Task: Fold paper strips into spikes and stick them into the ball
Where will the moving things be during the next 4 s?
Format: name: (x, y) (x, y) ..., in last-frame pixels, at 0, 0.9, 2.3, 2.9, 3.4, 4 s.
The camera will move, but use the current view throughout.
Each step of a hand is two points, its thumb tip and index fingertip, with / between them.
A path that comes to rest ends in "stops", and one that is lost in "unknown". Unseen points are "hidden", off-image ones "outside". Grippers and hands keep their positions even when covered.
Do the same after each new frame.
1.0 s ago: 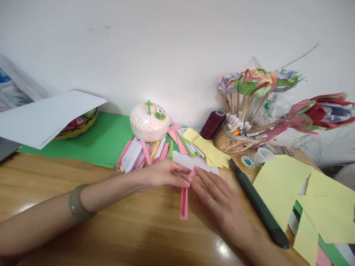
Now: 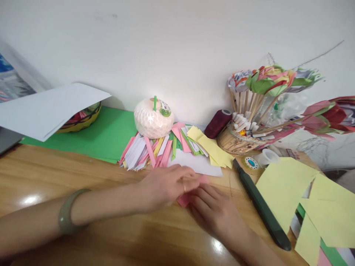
pink paper strip: (192, 190) (189, 186) (189, 185) (189, 185) (189, 198) (187, 199)
left hand: (187, 187)/(199, 184) (170, 210)/(169, 212) (171, 214)/(177, 208) (172, 212)/(179, 204) (173, 192)/(176, 189) (172, 197)/(178, 193)
right hand: (190, 201)/(186, 203) (189, 198)/(186, 205) (187, 193)/(187, 199) (187, 194)/(186, 199) (188, 218)/(177, 203) (180, 215)/(173, 202)

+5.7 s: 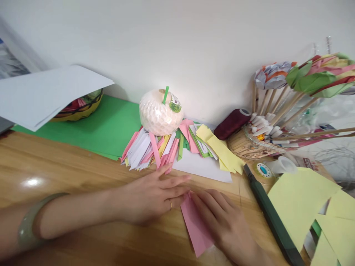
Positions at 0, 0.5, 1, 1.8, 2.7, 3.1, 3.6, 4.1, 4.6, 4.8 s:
pink paper strip: (197, 222) (197, 223) (196, 223) (197, 220) (199, 185) (198, 181) (196, 180) stops
left hand: (169, 204)/(189, 198) (171, 204)/(190, 197) (175, 201)/(187, 194) (174, 202)/(183, 195) (180, 212)/(186, 197) (178, 210)/(187, 197) (179, 211)/(191, 197) stops
right hand: (201, 206)/(190, 198) (200, 209)/(189, 203) (199, 202)/(189, 192) (219, 221)/(209, 228) (199, 204)/(192, 204) (200, 193)/(196, 197) (197, 191)/(197, 198) (198, 189)/(197, 194) stops

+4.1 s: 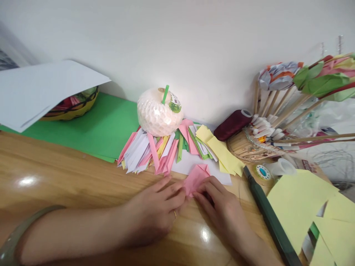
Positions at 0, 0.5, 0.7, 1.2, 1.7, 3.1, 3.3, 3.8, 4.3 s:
pink paper strip: (196, 180) (196, 180) (196, 180) (196, 180) (192, 192) (197, 213) (198, 213) (197, 216) (197, 216)
left hand: (177, 214)/(186, 202) (178, 215)/(185, 203) (179, 216)/(185, 204) (181, 215)/(188, 200) (174, 202)/(184, 193) (169, 203)/(186, 200) (171, 203)/(188, 198) stops
right hand: (197, 192)/(197, 197) (197, 190)/(197, 197) (197, 191)/(198, 197) (198, 189)/(198, 195) (190, 212)/(180, 200) (198, 190)/(193, 180) (198, 191)/(192, 184) (199, 201)/(190, 196) (200, 202)/(190, 199)

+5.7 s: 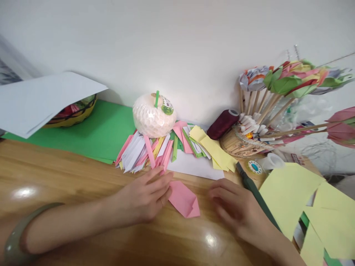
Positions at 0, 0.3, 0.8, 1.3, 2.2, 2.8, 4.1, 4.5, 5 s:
pink paper strip: (183, 198) (183, 192) (183, 191) (184, 189) (185, 189) (185, 189) (184, 191) (182, 191) (194, 180)
left hand: (166, 195)/(171, 189) (168, 198)/(171, 196) (169, 192)/(169, 198) (173, 192)/(172, 197) (171, 187)/(173, 194) (171, 186)/(172, 195) (169, 196)/(171, 196) (163, 195)/(165, 197) (173, 192)/(179, 188)
right hand: (217, 200)/(207, 201) (201, 204)/(197, 207) (198, 203)/(196, 205) (200, 195)/(198, 205) (197, 193)/(197, 200) (198, 190)/(198, 199) (200, 212)/(188, 202) (213, 208)/(198, 205) (203, 202)/(192, 194)

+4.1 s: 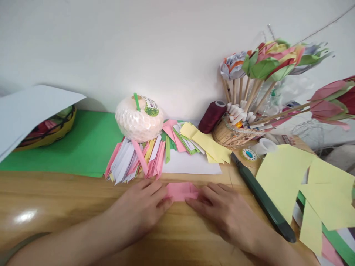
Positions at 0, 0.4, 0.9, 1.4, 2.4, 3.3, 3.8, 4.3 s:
pink paper strip: (182, 191) (180, 192) (190, 179) (188, 187) (184, 189) (181, 184) stops
left hand: (167, 199)/(169, 199) (160, 200)/(162, 201) (168, 196)/(176, 190) (179, 209)/(182, 207) (173, 203)/(177, 199) (174, 193)/(173, 190) (170, 183)/(171, 190) (168, 183)/(170, 185)
right hand: (201, 210)/(187, 202) (212, 204)/(197, 203) (201, 200)/(190, 193) (195, 199)/(184, 177) (201, 195)/(192, 183) (197, 187)/(191, 189) (195, 183)/(192, 188) (194, 180)/(193, 188)

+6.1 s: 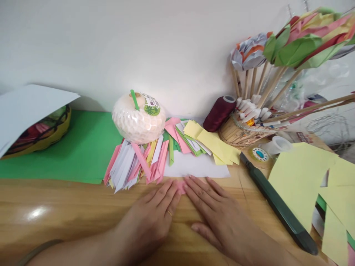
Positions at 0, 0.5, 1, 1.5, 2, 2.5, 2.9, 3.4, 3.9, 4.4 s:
pink paper strip: (181, 187) (183, 187) (186, 197) (187, 205) (184, 203) (187, 204) (188, 217) (189, 226) (185, 207) (198, 229)
left hand: (171, 209)/(181, 192) (164, 204)/(175, 193) (172, 215)/(180, 204) (179, 206)/(176, 214) (167, 198)/(168, 205) (179, 201)/(175, 208) (189, 219)/(186, 218) (184, 227)/(177, 226) (172, 206)/(172, 205) (186, 230)/(175, 229)
right hand: (192, 222)/(182, 189) (204, 223)/(193, 185) (207, 205)/(196, 196) (199, 206)/(196, 211) (197, 195)/(199, 200) (197, 202)/(199, 205) (194, 217)/(191, 220) (203, 231)/(193, 227) (221, 212)/(212, 200) (217, 231)/(205, 223)

